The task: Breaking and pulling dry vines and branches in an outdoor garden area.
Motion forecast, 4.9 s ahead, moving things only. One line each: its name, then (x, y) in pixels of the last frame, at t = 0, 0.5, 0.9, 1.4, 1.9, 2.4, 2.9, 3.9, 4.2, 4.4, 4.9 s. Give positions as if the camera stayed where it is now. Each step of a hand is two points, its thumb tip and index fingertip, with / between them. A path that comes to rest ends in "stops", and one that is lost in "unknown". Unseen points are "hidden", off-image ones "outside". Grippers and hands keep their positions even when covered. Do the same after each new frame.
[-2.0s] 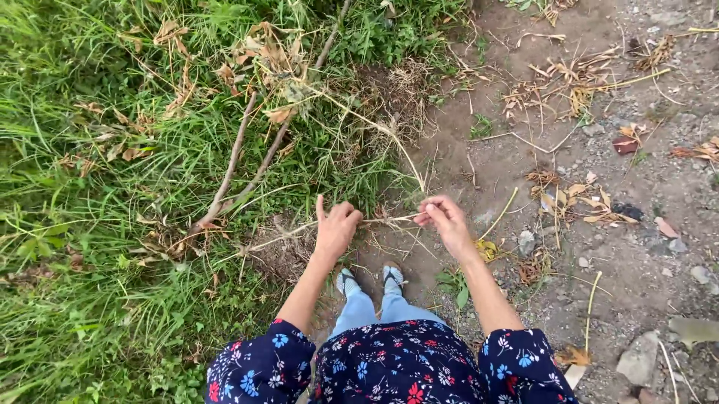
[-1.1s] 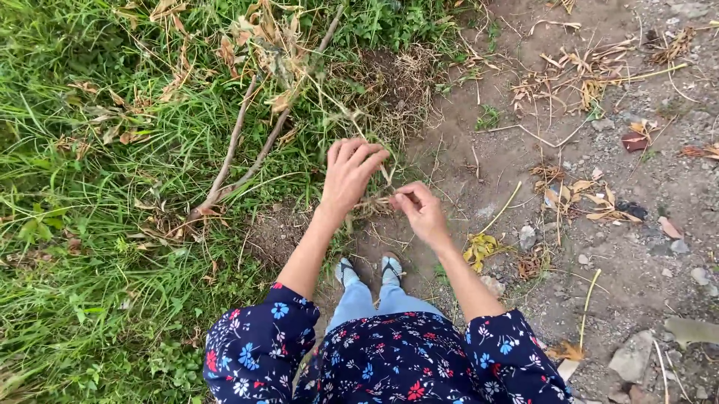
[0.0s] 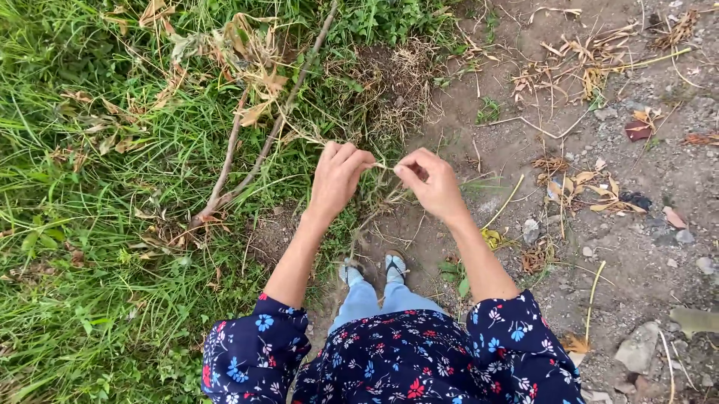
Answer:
dry branching vine with withered leaves: (290, 123) (294, 127) (292, 128) (287, 134) (300, 131) (310, 142) (332, 126) (312, 131) (312, 128) (305, 126) (301, 128)
left hand: (370, 165)/(368, 161) (366, 165)/(369, 165) (363, 149)/(360, 150) (370, 170)/(364, 168) (383, 177)/(383, 171) (394, 172)/(400, 170) (403, 180)/(398, 173) (391, 171)/(391, 163) (388, 170)/(388, 165) (379, 173)/(378, 172) (384, 178)/(383, 173)
right hand: (399, 169)/(399, 169) (391, 172)/(392, 175) (413, 178)/(412, 181) (465, 162)/(464, 152) (410, 178)/(407, 164) (407, 171)/(404, 166) (408, 173)/(407, 164) (406, 170)/(407, 166) (402, 173)/(402, 167) (398, 180)/(396, 175) (397, 182)/(396, 175)

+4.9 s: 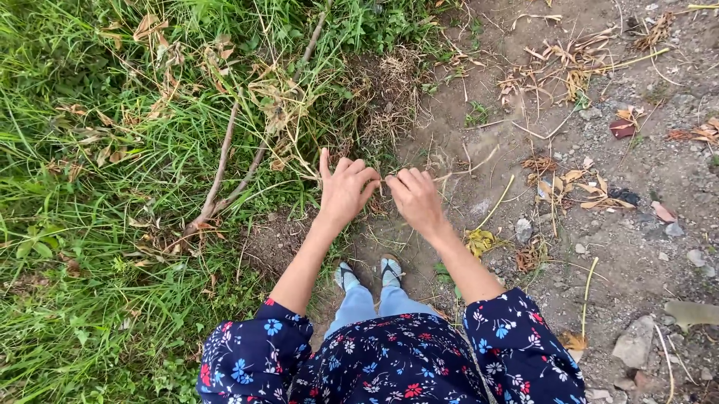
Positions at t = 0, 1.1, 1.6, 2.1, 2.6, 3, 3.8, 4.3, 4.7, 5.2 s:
left hand: (377, 183)/(376, 178) (378, 181)/(380, 177) (365, 179)/(371, 176) (354, 182)/(363, 181) (368, 186)/(370, 174) (365, 183)/(364, 181) (382, 184)/(381, 182) (370, 183)/(371, 175) (372, 178)/(374, 172) (373, 174)/(376, 171)
right hand: (389, 187)/(388, 180) (386, 173)/(385, 173) (382, 183)/(380, 181) (375, 190)/(381, 190) (383, 184)/(382, 181) (378, 193)/(383, 191) (393, 170)/(392, 167) (384, 176)/(383, 170) stops

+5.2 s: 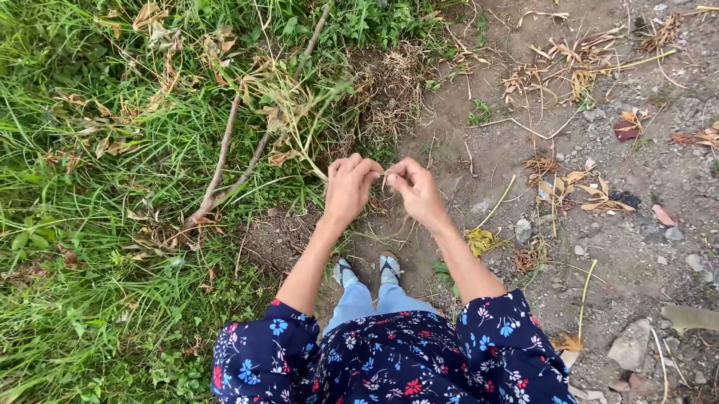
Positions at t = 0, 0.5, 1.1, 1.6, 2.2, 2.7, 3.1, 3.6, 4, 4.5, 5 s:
right hand: (388, 180)/(387, 179) (389, 173)/(387, 172) (397, 163)/(394, 162) (396, 161)/(394, 160) (391, 165)/(390, 161) (393, 176)/(391, 175) (394, 172)/(392, 173) (397, 176)/(396, 172) (387, 180)/(390, 174) (391, 181)/(390, 182) (391, 180)/(394, 181)

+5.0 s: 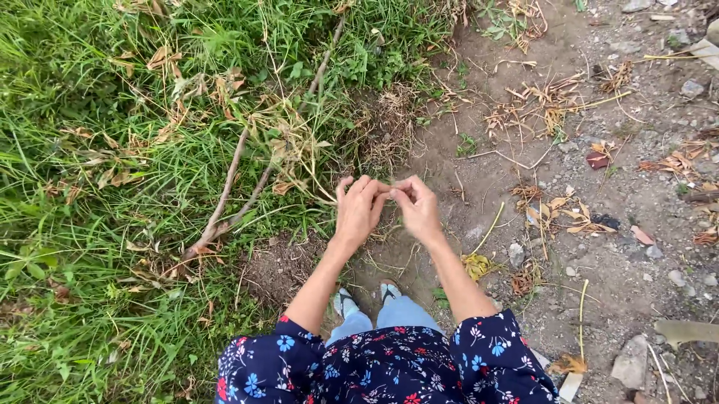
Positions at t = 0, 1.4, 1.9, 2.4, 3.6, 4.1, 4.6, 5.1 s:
dry branching vine with withered leaves: (308, 166) (318, 154) (331, 150) (317, 156) (332, 143) (304, 154) (318, 152) (312, 151)
left hand: (386, 194)/(386, 191) (379, 198)/(372, 176) (361, 182)/(365, 169) (368, 188)/(367, 187) (404, 170)/(400, 170) (367, 177)/(364, 178) (382, 180)/(379, 178) (380, 181)/(377, 176)
right hand: (391, 192)/(393, 192) (393, 195)/(390, 192) (411, 194)/(408, 193) (381, 191)/(382, 183) (422, 181)/(420, 183) (456, 178)/(455, 174) (509, 144)/(488, 133) (406, 191)/(397, 179)

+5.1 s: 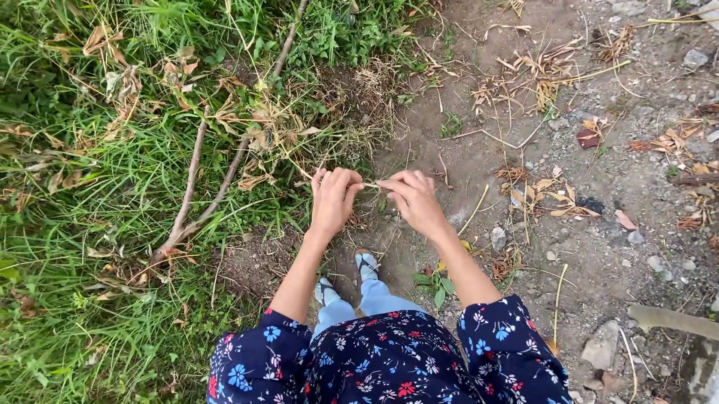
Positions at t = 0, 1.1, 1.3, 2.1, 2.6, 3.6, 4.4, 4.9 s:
dry branching vine with withered leaves: (288, 155) (303, 148) (303, 149) (297, 138) (304, 131) (278, 167) (272, 176) (266, 175)
thin dry twig piece: hidden hidden hidden hidden hidden (395, 195) (428, 169) hidden
left hand: (360, 186)/(358, 181) (369, 187)/(372, 180) (369, 186)/(373, 178) (377, 181)/(379, 172) (380, 180)/(381, 173) (342, 203)/(341, 198) (328, 204)/(326, 199) (328, 225)/(325, 219)
right hand: (389, 196)/(380, 184) (377, 176)/(378, 177) (380, 180)/(382, 176) (386, 181)/(388, 174) (395, 171)/(395, 170) (455, 163)/(452, 159) (464, 161)/(472, 145) (408, 211)/(407, 190)

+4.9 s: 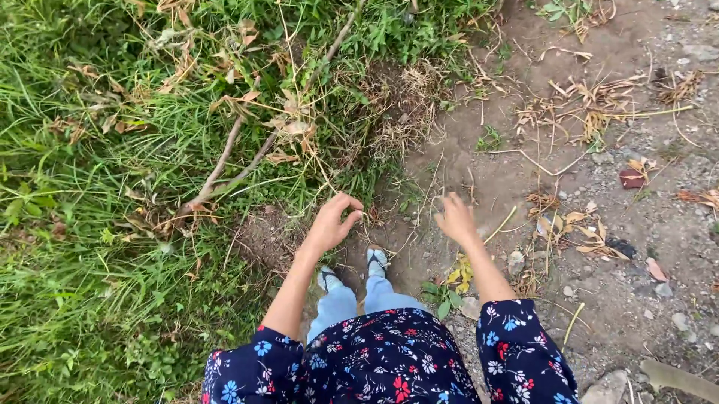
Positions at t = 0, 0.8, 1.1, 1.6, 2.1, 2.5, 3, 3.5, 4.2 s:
dry branching vine with withered leaves: (310, 151) (342, 133) (340, 134) (329, 121) (333, 118) (326, 119) (342, 122) (321, 125) (328, 123)
left hand: (359, 213)/(357, 206) (343, 203)/(342, 191) (358, 185)/(369, 167) (371, 177)/(366, 171) (377, 170)/(372, 166) (366, 168)/(365, 164) (382, 185)/(380, 184) (373, 183)/(372, 177) (384, 185)/(383, 176)
right hand: (436, 216)/(439, 195) (380, 201)/(375, 198) (388, 211)/(386, 210) (401, 177)/(398, 168) (400, 165)/(404, 151) (400, 166)/(395, 160) (400, 166)/(397, 165) (393, 165)/(392, 164) (399, 172)/(396, 167)

